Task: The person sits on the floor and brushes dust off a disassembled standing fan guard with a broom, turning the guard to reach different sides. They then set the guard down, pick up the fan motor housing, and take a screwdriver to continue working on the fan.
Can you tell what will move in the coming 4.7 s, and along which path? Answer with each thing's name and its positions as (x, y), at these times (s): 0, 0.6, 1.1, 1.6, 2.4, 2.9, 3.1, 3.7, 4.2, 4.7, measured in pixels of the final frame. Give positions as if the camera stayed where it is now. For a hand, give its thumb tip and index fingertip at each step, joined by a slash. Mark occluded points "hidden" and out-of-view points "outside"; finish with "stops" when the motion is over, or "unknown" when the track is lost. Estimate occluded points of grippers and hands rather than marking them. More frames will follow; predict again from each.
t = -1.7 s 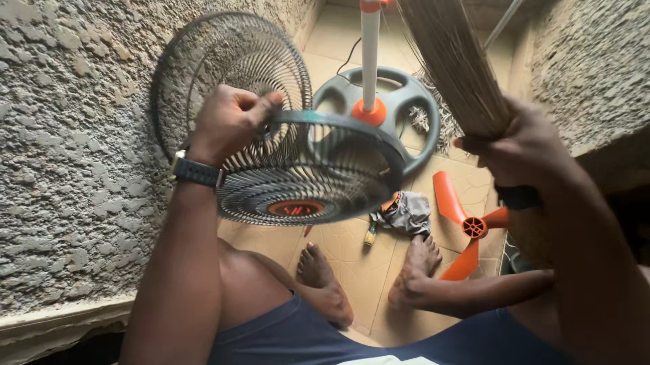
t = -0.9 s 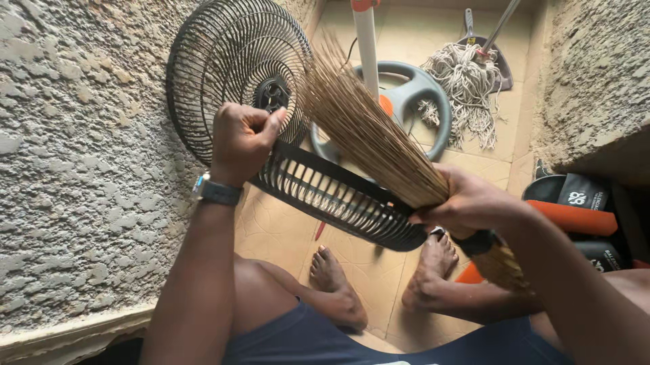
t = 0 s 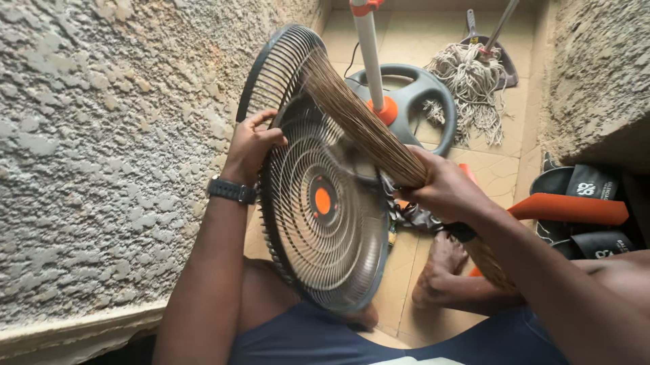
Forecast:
black fan guard with orange center cap: (324, 203) (342, 163) (343, 164) (344, 161) (345, 165) (346, 164) (347, 168) (350, 164) (352, 156) (346, 160)
straw hand broom: (408, 170) (438, 169) (468, 150) (462, 152) (396, 228) (406, 197) (441, 149) (446, 121) (433, 212) (465, 236)
left hand: (279, 136)/(281, 115) (289, 128)/(289, 99) (285, 129)/(288, 101) (289, 126)/(293, 98) (286, 126)/(290, 100) (284, 126)/(287, 97) (286, 132)/(290, 104) (291, 124)/(294, 100) (302, 112)/(309, 87) (299, 116)/(301, 92)
right hand: (395, 196)/(389, 154) (412, 168)/(414, 139) (433, 154)/(427, 146) (430, 151)/(432, 139) (387, 219)/(376, 205) (389, 199)/(371, 170) (419, 152)/(412, 131) (422, 120)/(412, 102) (402, 215)/(403, 211) (429, 229)/(427, 224)

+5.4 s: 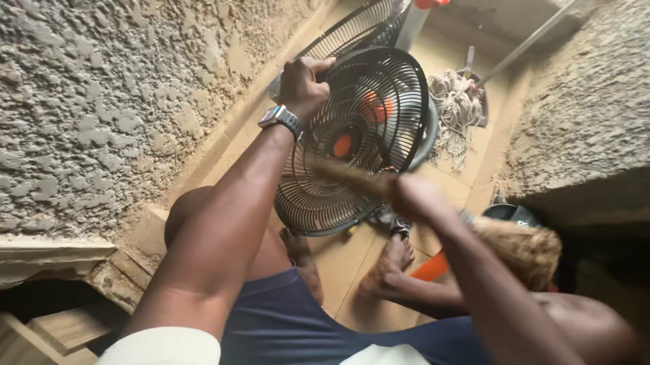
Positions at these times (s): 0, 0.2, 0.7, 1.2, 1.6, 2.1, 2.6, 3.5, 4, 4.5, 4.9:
straw hand broom: (432, 208) (447, 216) (432, 223) (410, 225) (439, 198) (456, 183) (458, 176) (416, 240) (406, 213) (459, 189) (461, 210)
right hand: (401, 208)/(400, 203) (414, 214)/(415, 208) (388, 212)/(381, 193) (392, 223)/(376, 197) (408, 203)/(400, 175) (422, 181)/(412, 162) (426, 171)/(425, 168) (386, 231)/(392, 231) (385, 202)/(389, 202) (420, 188)/(422, 175) (422, 203)/(427, 201)

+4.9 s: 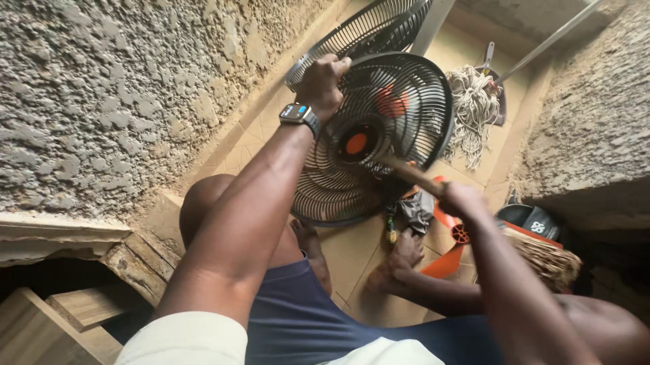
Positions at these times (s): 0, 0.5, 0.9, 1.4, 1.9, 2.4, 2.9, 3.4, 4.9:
black fan guard with orange center cap: (363, 140) (340, 160) (336, 164) stops
straw hand broom: (472, 210) (457, 230) (405, 244) (447, 189) (456, 189) (465, 193) (466, 200) (428, 131) (468, 179)
left hand: (334, 77)/(349, 62) (305, 80)/(313, 79) (303, 86)/(306, 88) (305, 84)/(306, 84) (307, 89)/(310, 86) (310, 83)/(307, 87) (305, 91)/(306, 89) (302, 84)/(299, 89) (305, 76)/(297, 75)
right hand: (433, 201)/(438, 199) (422, 216)/(426, 212) (383, 235)/(386, 229) (420, 185)/(418, 169) (421, 176)/(424, 170) (430, 176)/(435, 170) (424, 189)/(427, 183) (381, 134)/(386, 126) (430, 179)/(422, 161)

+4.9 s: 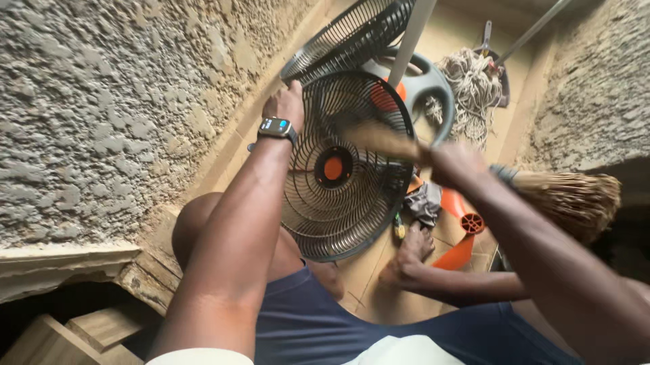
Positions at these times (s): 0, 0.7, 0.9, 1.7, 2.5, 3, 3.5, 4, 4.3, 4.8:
straw hand broom: (472, 169) (493, 165) (444, 240) (500, 171) (408, 200) (467, 217) (414, 128) (424, 202) (439, 147) (425, 202)
left hand: (296, 79)/(287, 79) (294, 88)/(293, 84) (292, 91)/(292, 85) (292, 96)/(294, 92) (298, 82)/(293, 84) (288, 97)/(291, 91) (310, 97)/(293, 90) (290, 106)/(293, 87) (292, 89)/(287, 91) (288, 101)/(290, 89)
right hand: (433, 172)/(424, 154) (441, 169)/(436, 159) (408, 235)/(405, 231) (443, 166)/(446, 160) (367, 208)/(370, 204) (429, 211)/(427, 200) (374, 137)/(379, 133) (387, 211)/(388, 207) (400, 147)/(399, 137) (389, 211)/(390, 206)

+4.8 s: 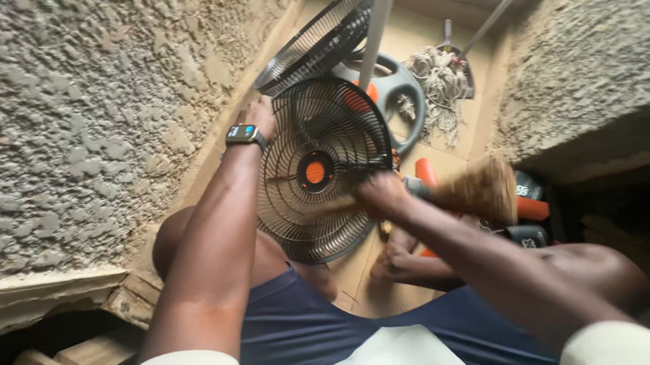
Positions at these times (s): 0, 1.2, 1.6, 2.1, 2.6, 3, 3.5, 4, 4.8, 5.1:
straw hand broom: (404, 195) (367, 221) (440, 142) (464, 143) (415, 253) (401, 174) (402, 167) (420, 181) (458, 69) (471, 34)
left hand: (264, 111)/(264, 99) (260, 119)/(258, 100) (267, 111)/(268, 99) (263, 115)/(263, 101) (266, 118)/(264, 96) (263, 118)/(262, 103) (262, 119)/(259, 99) (260, 118)/(262, 93) (269, 123)/(276, 105) (279, 124)/(285, 106)
right hand: (372, 207)/(373, 203) (347, 226)/(347, 217) (400, 144)/(401, 129) (414, 152)/(416, 144) (380, 262)/(375, 256) (369, 186)/(362, 176) (364, 175)/(362, 168) (400, 191)/(383, 168) (432, 68)/(444, 59) (446, 35)/(459, 29)

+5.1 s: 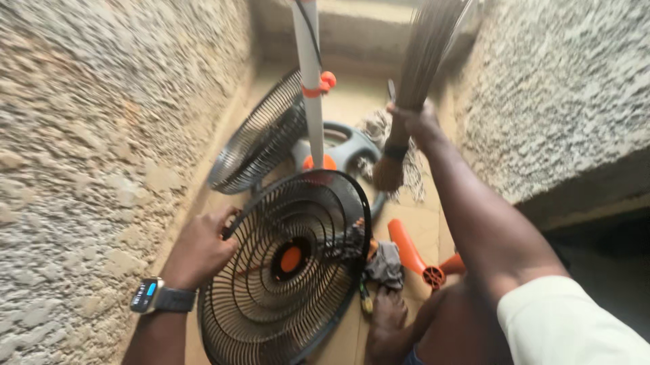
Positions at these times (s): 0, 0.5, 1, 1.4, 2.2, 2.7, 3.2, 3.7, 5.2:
black fan guard with orange center cap: (287, 264) (289, 263) (320, 258) (411, 204) (500, 129) (499, 116) (496, 97) (492, 116) (448, 117)
straw hand broom: (411, 101) (450, 114) (394, 125) stops
black rear fan guard with gray rim: (260, 137) (260, 137) (260, 137) (260, 137) (260, 137) (260, 137) (260, 137) (260, 137) (273, 117)
left hand: (230, 236)/(236, 212) (235, 235)/(239, 209) (277, 211)/(277, 182) (385, 128)/(395, 116) (360, 185)/(360, 165) (347, 191)/(345, 177) (358, 181)/(366, 162) (378, 178)/(387, 166) (281, 139)/(276, 125)
right hand: (388, 108)/(399, 99) (438, 110)/(483, 94) (402, 136)/(403, 99) (462, 134)/(451, 109) (568, 98)/(576, 80) (548, 81)/(572, 34) (525, 86)/(572, 39) (500, 106)/(543, 68) (391, 107)/(385, 90)

